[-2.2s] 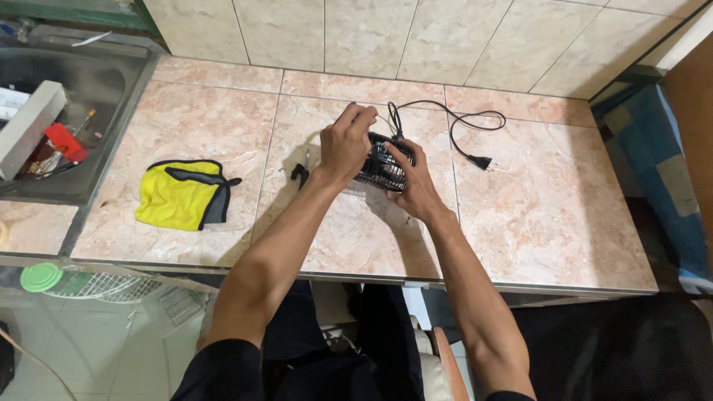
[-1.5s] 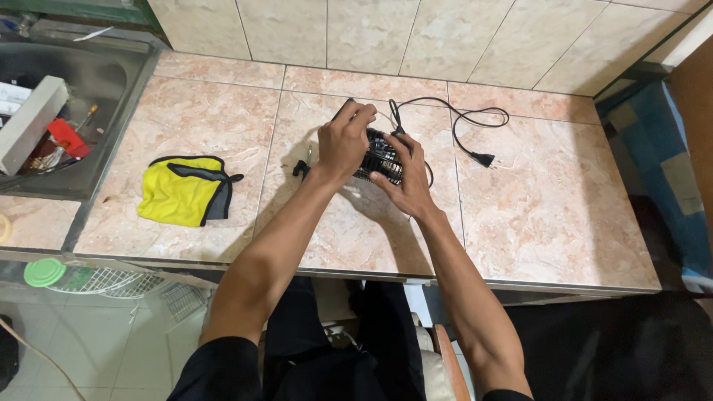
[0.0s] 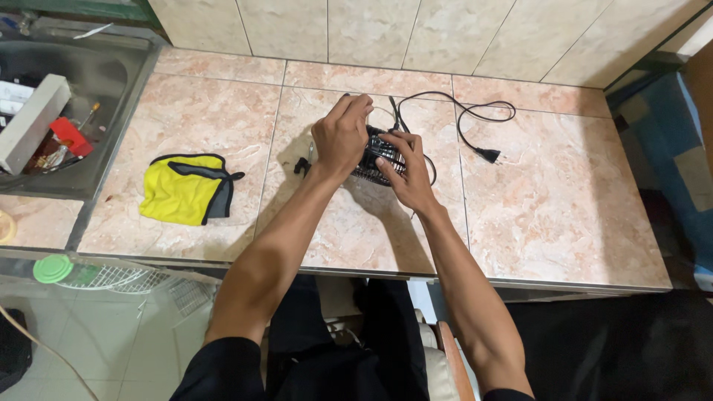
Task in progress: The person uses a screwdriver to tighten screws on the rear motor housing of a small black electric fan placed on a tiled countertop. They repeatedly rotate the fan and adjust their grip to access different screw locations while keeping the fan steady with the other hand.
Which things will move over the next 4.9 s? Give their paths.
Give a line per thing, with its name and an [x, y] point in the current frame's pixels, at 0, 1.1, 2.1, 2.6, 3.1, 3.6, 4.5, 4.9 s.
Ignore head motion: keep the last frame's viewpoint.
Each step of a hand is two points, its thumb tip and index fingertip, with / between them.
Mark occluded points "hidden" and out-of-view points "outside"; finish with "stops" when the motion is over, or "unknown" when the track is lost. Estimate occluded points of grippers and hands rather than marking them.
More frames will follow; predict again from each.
small black electric fan: [379, 156] [375, 155] [367, 149] [372, 147] [366, 150] [364, 151] [373, 153] [373, 152]
left hand: [365, 107]/[367, 99] [363, 112]/[366, 104] [357, 100]/[354, 95] [369, 111]/[368, 106] [375, 140]/[379, 132] [374, 138]/[375, 132] [373, 141]/[377, 137] [376, 142]/[379, 140]
right hand: [378, 160]/[382, 137] [375, 161]/[378, 140] [357, 174]/[356, 146] [365, 178]/[356, 145] [364, 177]/[358, 147] [362, 178]/[359, 148] [365, 177]/[364, 150] [365, 175]/[365, 149]

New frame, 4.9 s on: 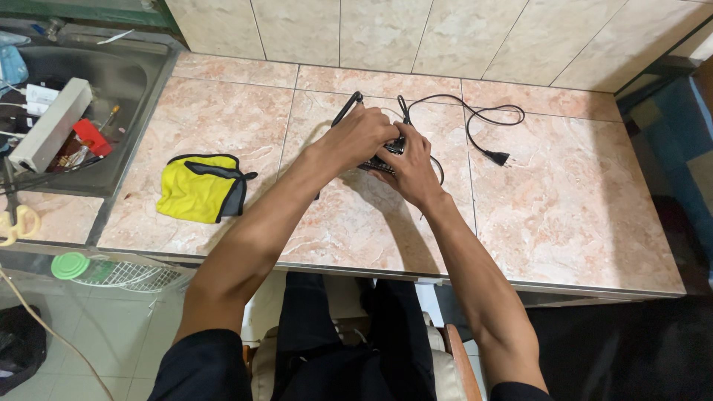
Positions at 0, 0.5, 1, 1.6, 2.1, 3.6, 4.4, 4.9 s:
left hand: [385, 141]/[389, 139] [376, 142]/[383, 141] [381, 144]/[392, 140] [375, 146]/[398, 136] [385, 141]/[391, 132] [382, 142]/[384, 137] [382, 142]/[381, 137] [365, 123]/[375, 116]

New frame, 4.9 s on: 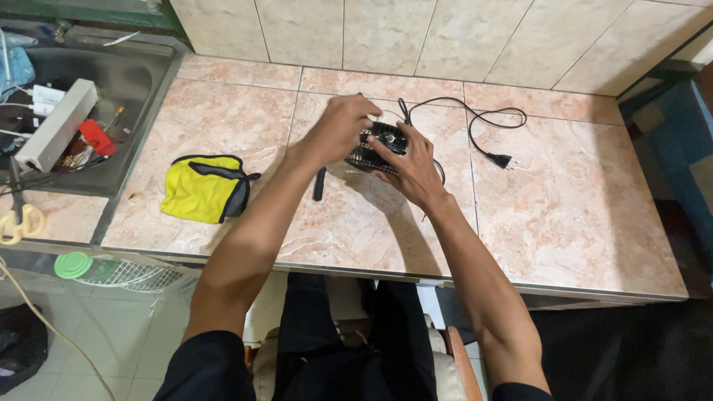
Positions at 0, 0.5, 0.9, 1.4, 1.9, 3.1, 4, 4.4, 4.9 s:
black-handled screwdriver: [320, 183] [317, 173] [325, 163] [330, 123] [376, 100] [401, 100] [394, 102] [395, 98] [397, 96]
left hand: [369, 120]/[380, 113] [321, 175]/[313, 175] [324, 176]/[318, 170] [328, 113]/[323, 111] [387, 93]/[376, 92] [398, 102]/[416, 74] [395, 87]/[413, 59] [393, 81]/[414, 58] [405, 78]/[415, 59]
right hand: [376, 176]/[369, 140] [375, 170]/[403, 119] [377, 166]/[404, 122] [374, 165]/[396, 119] stops

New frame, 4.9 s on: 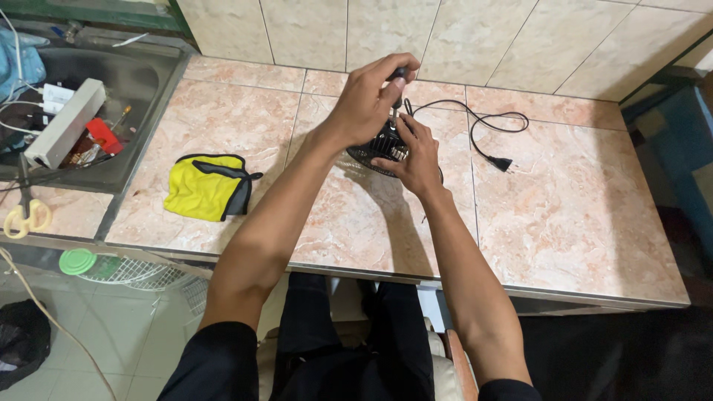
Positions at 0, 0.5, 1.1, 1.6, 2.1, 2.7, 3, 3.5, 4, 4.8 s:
black-handled screwdriver: [397, 98] [402, 93] [402, 97] [398, 92] [396, 94] [395, 105] [389, 107] [396, 118] [386, 110] hidden
left hand: [406, 82]/[416, 64] [413, 87]/[421, 67] [406, 85]/[427, 62] [415, 76]/[420, 63] [415, 81]/[407, 76] [386, 101]/[392, 92] [377, 101]/[389, 104] [397, 109]/[388, 97] [397, 104]/[374, 94] [401, 109]/[399, 106]

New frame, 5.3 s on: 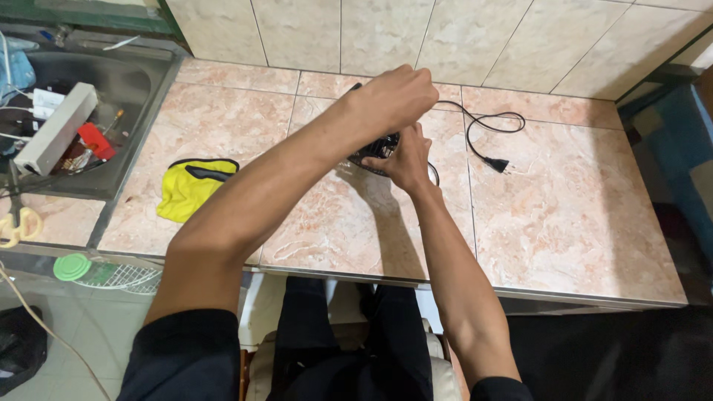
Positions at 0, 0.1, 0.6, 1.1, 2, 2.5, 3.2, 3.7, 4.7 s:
left hand: [412, 107]/[413, 100] [398, 111]/[402, 102] [395, 108]/[394, 97] [392, 111]/[394, 111] [395, 109]/[394, 104] [396, 110]/[396, 103] [391, 105]/[391, 103] [394, 103]/[393, 91] [393, 102]/[394, 101]

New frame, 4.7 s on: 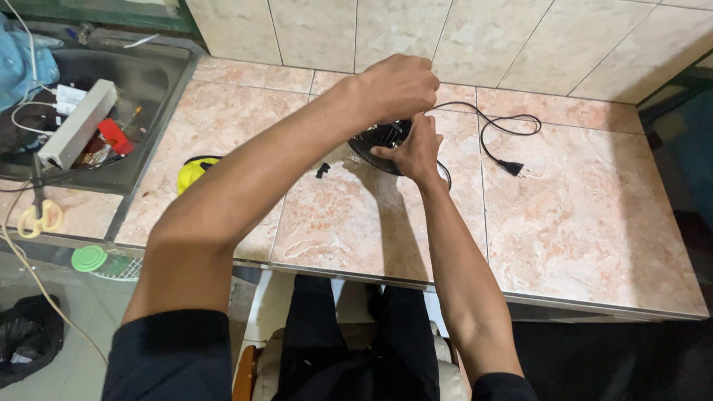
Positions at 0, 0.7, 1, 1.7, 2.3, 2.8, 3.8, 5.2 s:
black-handled screwdriver: hidden hidden hidden hidden hidden hidden [344, 61] [374, 89]
left hand: [407, 98]/[407, 98] [408, 104]/[405, 99] [404, 103]/[403, 98] [408, 104]/[405, 98] [407, 103]/[405, 97] [401, 102]/[397, 96] [365, 65]/[347, 68] [375, 100]/[369, 101]
right hand: [373, 155]/[400, 116] [371, 149]/[400, 108] [368, 150]/[397, 104] [368, 151]/[395, 102] [366, 153]/[396, 104] [366, 153]/[398, 107] [370, 151]/[402, 112] [366, 154]/[392, 114]

